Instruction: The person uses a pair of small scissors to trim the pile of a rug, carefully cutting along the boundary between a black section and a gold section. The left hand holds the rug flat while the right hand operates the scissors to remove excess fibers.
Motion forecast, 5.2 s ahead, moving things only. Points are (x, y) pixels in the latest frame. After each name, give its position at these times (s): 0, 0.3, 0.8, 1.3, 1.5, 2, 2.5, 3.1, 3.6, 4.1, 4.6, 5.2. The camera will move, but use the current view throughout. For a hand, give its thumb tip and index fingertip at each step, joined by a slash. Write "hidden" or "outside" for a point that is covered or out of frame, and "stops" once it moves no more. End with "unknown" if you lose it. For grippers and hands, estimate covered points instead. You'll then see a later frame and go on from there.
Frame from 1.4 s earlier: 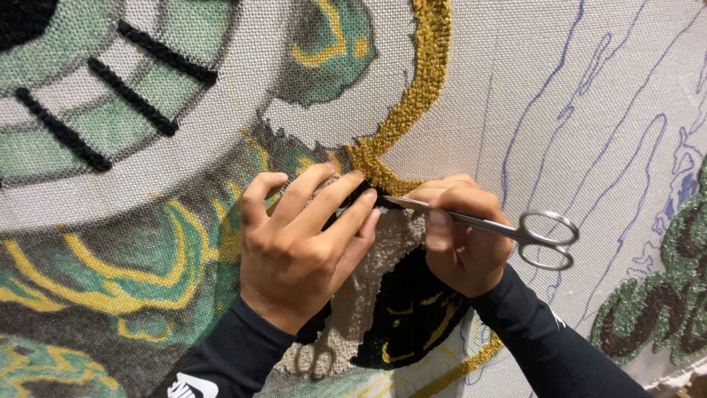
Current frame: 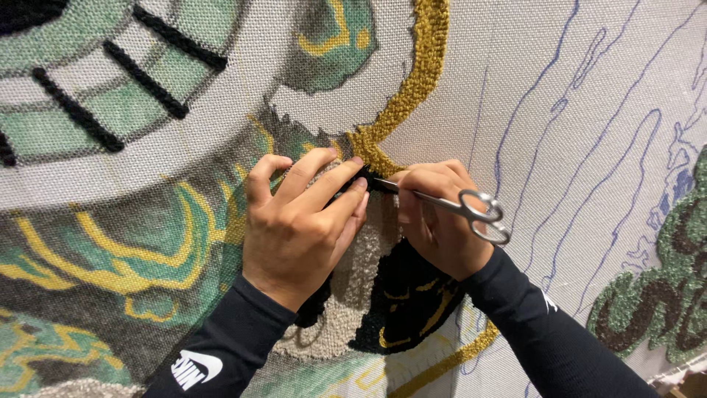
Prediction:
small silver scissors: (444, 203) (472, 210) (471, 210) (470, 211) (467, 209) (472, 212) (445, 205) (468, 212) (477, 220) (451, 213) (469, 227) (465, 234)
left hand: (365, 196)/(362, 181) (366, 200)/(362, 185) (365, 201)/(361, 186) (365, 204)/(361, 187) (366, 203)/(362, 188) (366, 203)/(362, 190) (365, 202)/(361, 186) (366, 202)/(362, 186) (365, 205)/(361, 190) (366, 202)/(362, 184) (366, 205)/(360, 190) (362, 214)/(361, 202)
right hand: (403, 193)/(408, 183) (425, 197)/(429, 185) (423, 193)/(427, 183) (425, 194)/(427, 182) (423, 191)/(427, 182) (424, 195)/(431, 184) (403, 194)/(408, 184) (420, 195)/(425, 183) (431, 202)/(434, 194) (409, 200)/(413, 190) (422, 213)/(429, 203) (421, 217)/(427, 207)

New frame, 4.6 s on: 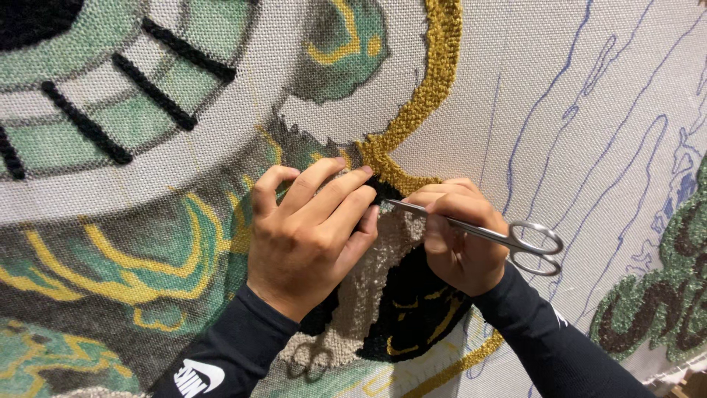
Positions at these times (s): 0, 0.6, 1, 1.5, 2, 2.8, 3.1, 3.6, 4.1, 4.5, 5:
small silver scissors: (475, 230) (471, 236) (477, 231) (476, 226) (464, 214) (458, 211) (477, 218) (457, 206) stops
right hand: (428, 215)/(435, 205) (427, 219)/(433, 210) (431, 213)/(437, 199) (434, 208)/(438, 196) (419, 205)/(425, 189) (415, 202)/(420, 189) (434, 201)/(442, 190) (413, 196)/(418, 187) (421, 200)/(423, 186) (418, 197)/(417, 180) (426, 205)/(428, 193)

